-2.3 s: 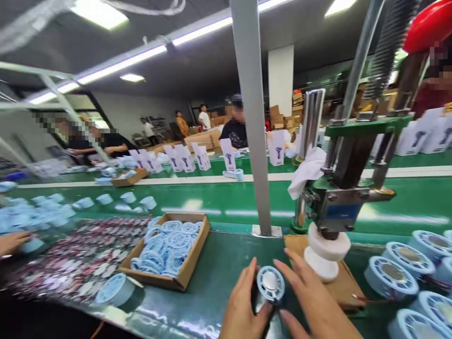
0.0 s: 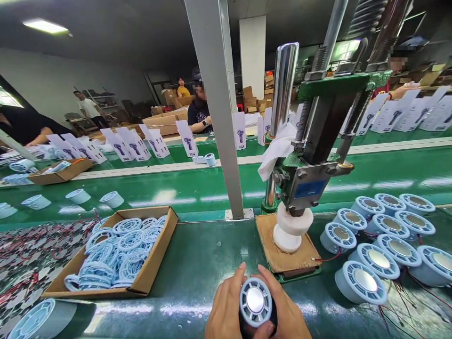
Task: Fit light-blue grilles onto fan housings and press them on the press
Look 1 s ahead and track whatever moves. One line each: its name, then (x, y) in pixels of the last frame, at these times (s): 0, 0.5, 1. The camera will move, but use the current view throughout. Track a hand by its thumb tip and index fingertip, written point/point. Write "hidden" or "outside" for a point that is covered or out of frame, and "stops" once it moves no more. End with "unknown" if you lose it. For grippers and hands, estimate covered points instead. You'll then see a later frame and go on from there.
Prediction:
light-blue fan housing: (256, 309) (256, 309) (249, 271)
light-blue ring grille: (256, 300) (256, 300) (248, 266)
left hand: (260, 315)/(242, 266) (258, 314)/(245, 268) (256, 268)/(247, 238)
right hand: (264, 312)/(257, 272) (262, 310)/(263, 264) (333, 250)/(325, 206)

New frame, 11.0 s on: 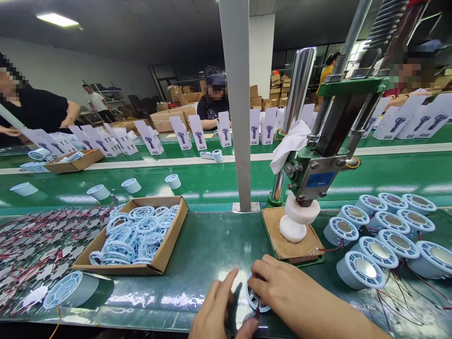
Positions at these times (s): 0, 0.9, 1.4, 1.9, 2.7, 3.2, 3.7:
light-blue fan housing: (258, 295) (261, 298) hidden hidden (273, 298) (272, 298) hidden
silver disc with wires: (258, 290) (261, 293) hidden hidden (272, 289) (272, 289) hidden
light-blue ring grille: hidden hidden (133, 228) (215, 282) (273, 291) (272, 291) hidden

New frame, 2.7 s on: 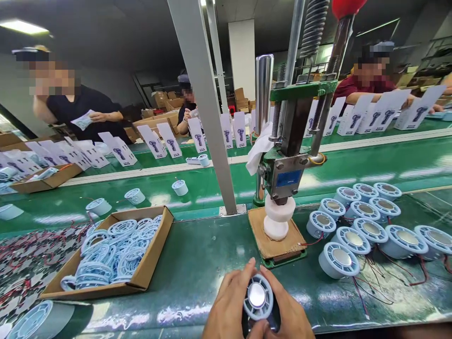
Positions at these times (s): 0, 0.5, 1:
right hand: (265, 313)/(260, 274) (260, 309)/(266, 265) (321, 201)/(315, 153)

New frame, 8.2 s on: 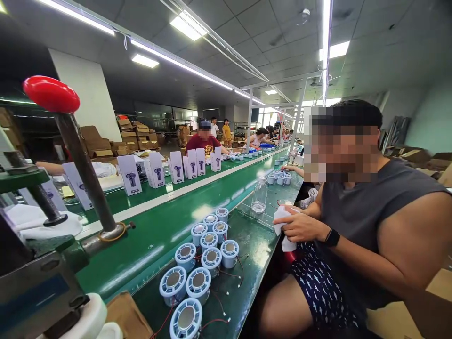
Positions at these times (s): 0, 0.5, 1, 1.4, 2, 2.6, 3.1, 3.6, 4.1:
right hand: (282, 213)/(275, 227) (293, 209)/(275, 234) outside outside unknown

